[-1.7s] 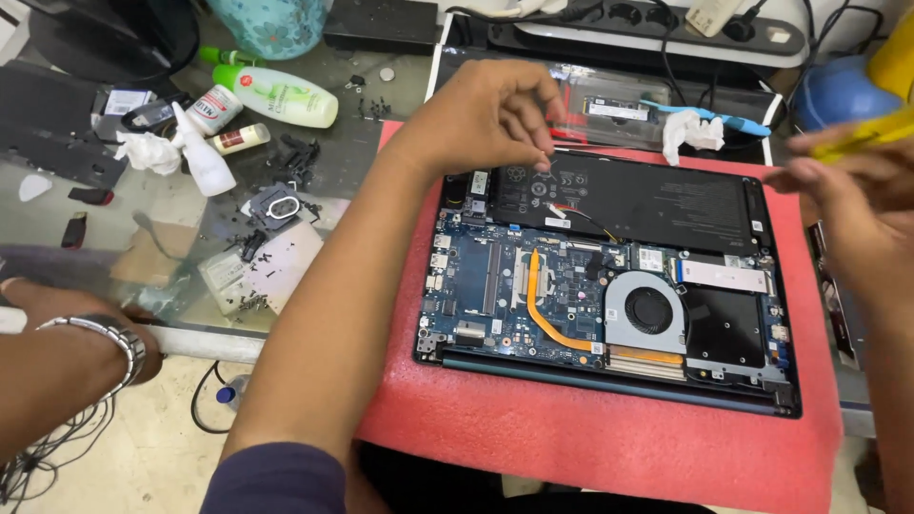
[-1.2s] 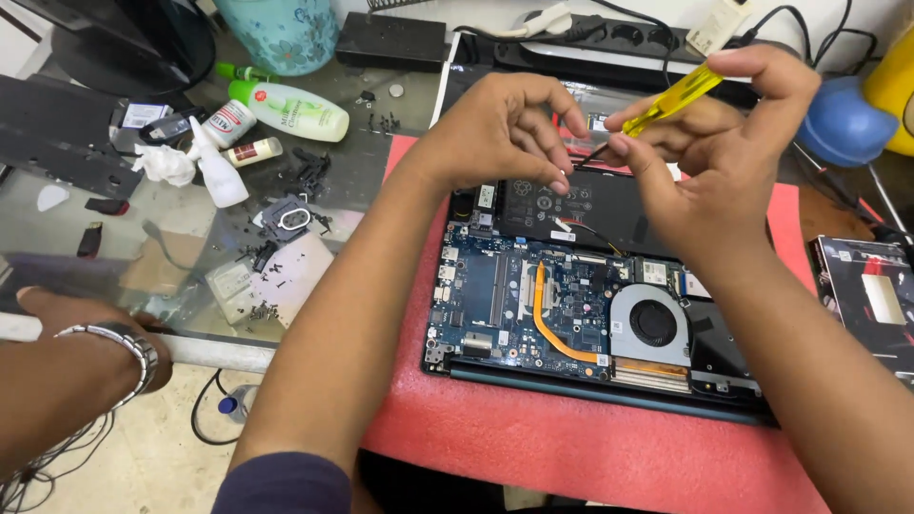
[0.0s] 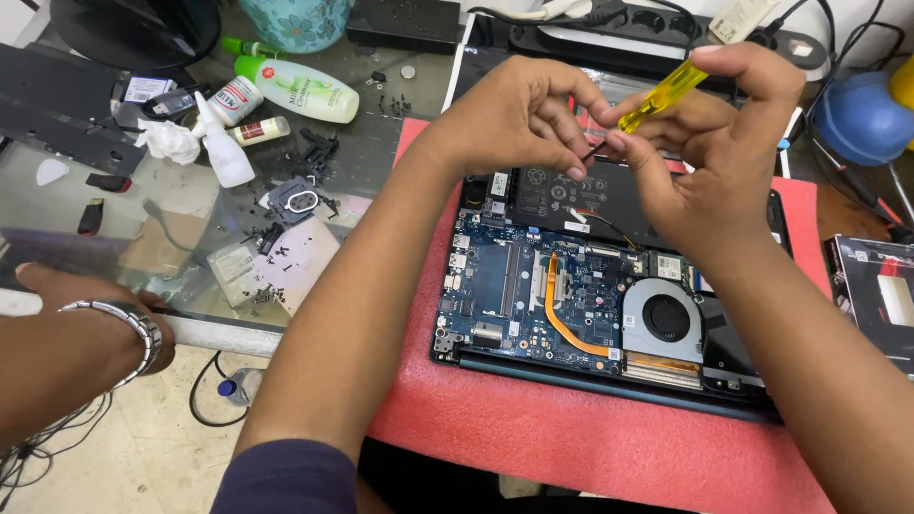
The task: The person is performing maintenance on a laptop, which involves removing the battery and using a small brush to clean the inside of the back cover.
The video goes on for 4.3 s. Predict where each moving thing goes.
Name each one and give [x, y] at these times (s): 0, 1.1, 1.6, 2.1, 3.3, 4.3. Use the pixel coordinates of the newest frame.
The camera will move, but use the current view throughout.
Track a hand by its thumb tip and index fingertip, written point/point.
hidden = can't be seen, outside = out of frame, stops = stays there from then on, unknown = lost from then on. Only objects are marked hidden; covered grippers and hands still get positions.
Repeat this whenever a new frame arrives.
yellow screwdriver: [657, 99] [652, 104] [648, 112] [660, 103] [541, 156] [517, 174]
left hand: [584, 175]/[609, 127] [584, 161]/[610, 115] [583, 157]/[612, 110] [587, 158]/[611, 108] [513, 150]/[503, 128] [498, 99]/[486, 90]
right hand: [612, 137]/[698, 74] [614, 134]/[694, 74] [619, 138]/[685, 93] [632, 126]/[706, 75] [528, 189]/[551, 133] [511, 153]/[526, 139]

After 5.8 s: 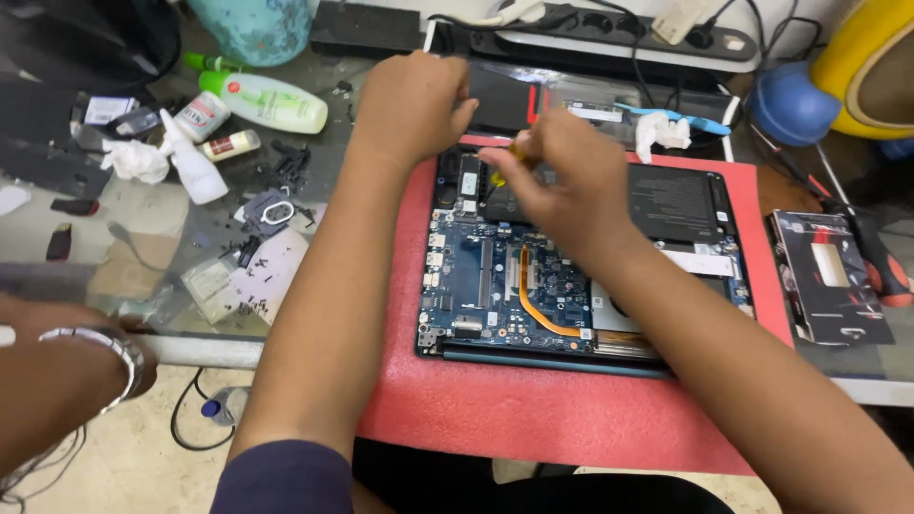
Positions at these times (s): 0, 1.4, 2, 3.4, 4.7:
yellow screwdriver: [501, 171] [747, 253] stops
left hand: [470, 104]/[452, 100] [483, 92]/[484, 84] [454, 214]/[456, 215] [477, 200]/[480, 199] [497, 106]/[499, 107]
right hand: [489, 150]/[529, 158] [912, 401]/[913, 399] [868, 436]/[868, 441] [815, 396]/[824, 380] [836, 364]/[832, 369]

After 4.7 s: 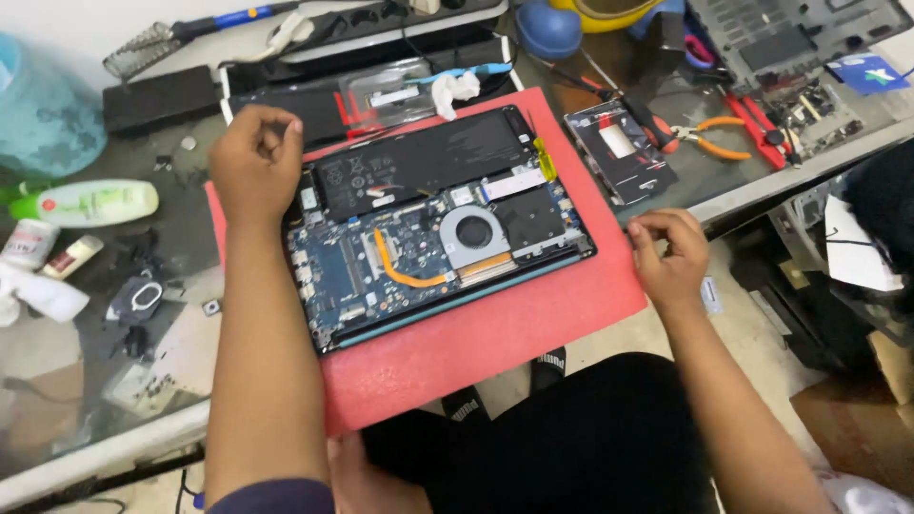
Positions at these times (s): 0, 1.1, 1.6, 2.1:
right hand: [635, 215]/[635, 220] [632, 219]/[633, 219] [643, 345]/[643, 350] [564, 421]/[560, 418]

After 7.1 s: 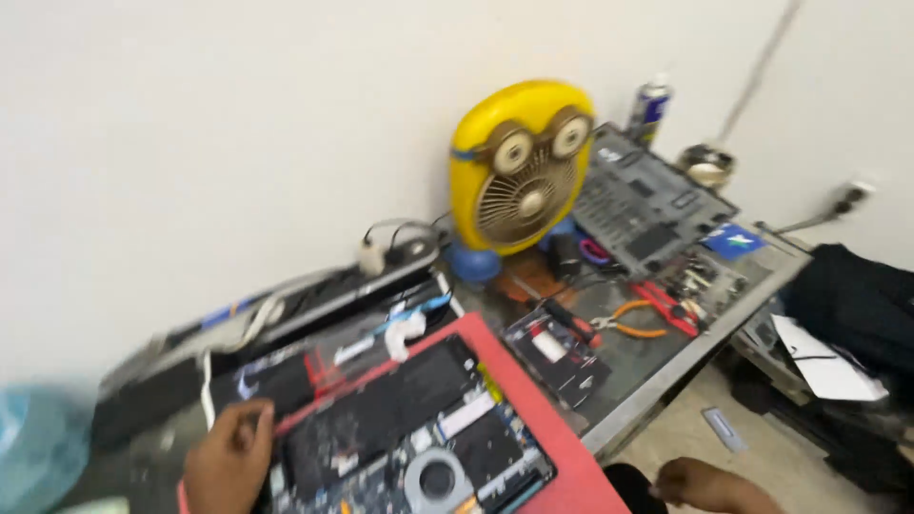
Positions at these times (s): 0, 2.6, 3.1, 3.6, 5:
yellow screwdriver: [488, 383] hidden hidden [455, 382] [493, 409]
gray laptop back cover: [646, 200] hidden [361, 504] hidden [355, 474]
left hand: [269, 415]/[267, 410] outside/[242, 475] outside unknown

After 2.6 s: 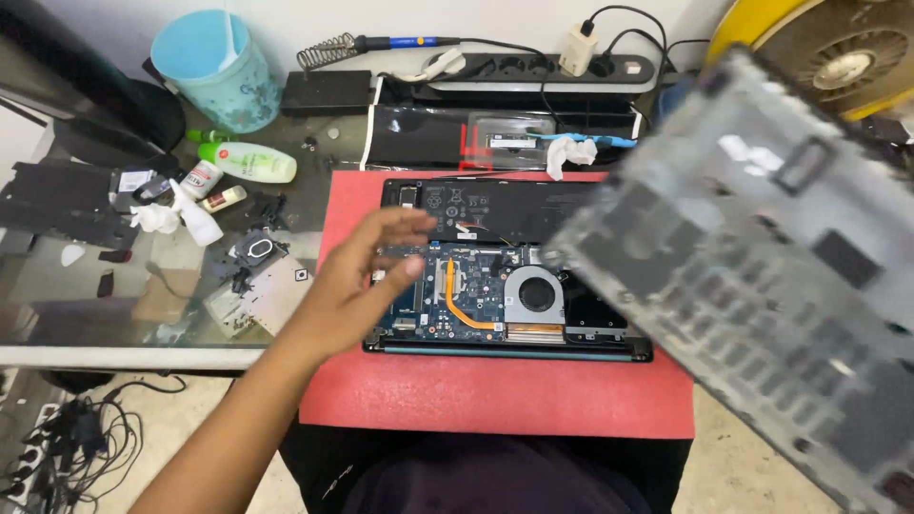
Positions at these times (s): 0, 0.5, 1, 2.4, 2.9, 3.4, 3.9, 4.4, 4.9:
yellow screwdriver: hidden hidden [641, 226] [678, 272] stops
gray laptop back cover: hidden [512, 288] hidden [511, 262] [513, 263] stops
left hand: [417, 257]/[421, 211] [345, 332]/[336, 288] unknown

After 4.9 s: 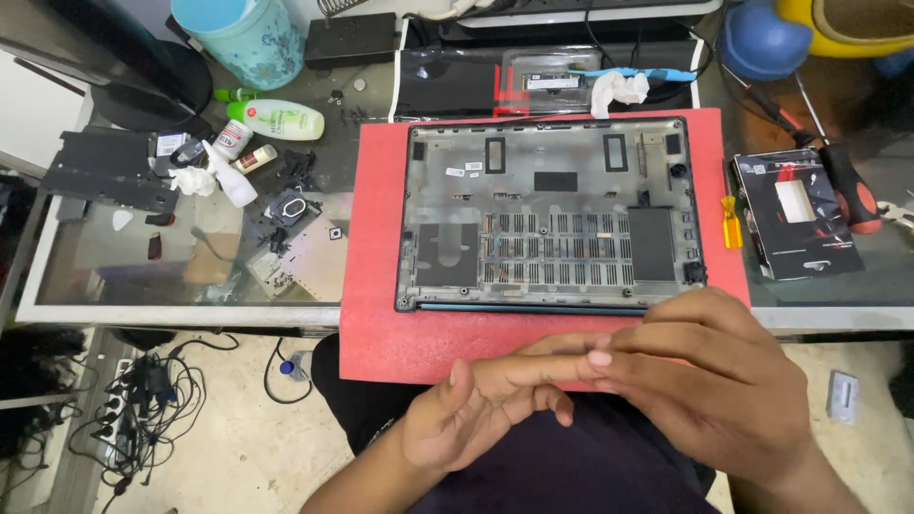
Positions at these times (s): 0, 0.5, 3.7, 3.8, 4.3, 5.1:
blue toothbrush: [638, 74] [638, 74] [638, 74] [638, 74] [640, 46] [719, 175]
left hand: [459, 363]/[602, 368] [462, 290]/[591, 318] [303, 407]/[275, 430] [280, 421]/[251, 429] [216, 394]/[186, 407] [563, 336]/[548, 277]
right hand: [603, 377]/[598, 358] [603, 325]/[593, 318] [773, 141]/[761, 130] [710, 89]/[697, 62] [676, 64]/[675, 52] [755, 202]/[737, 175]

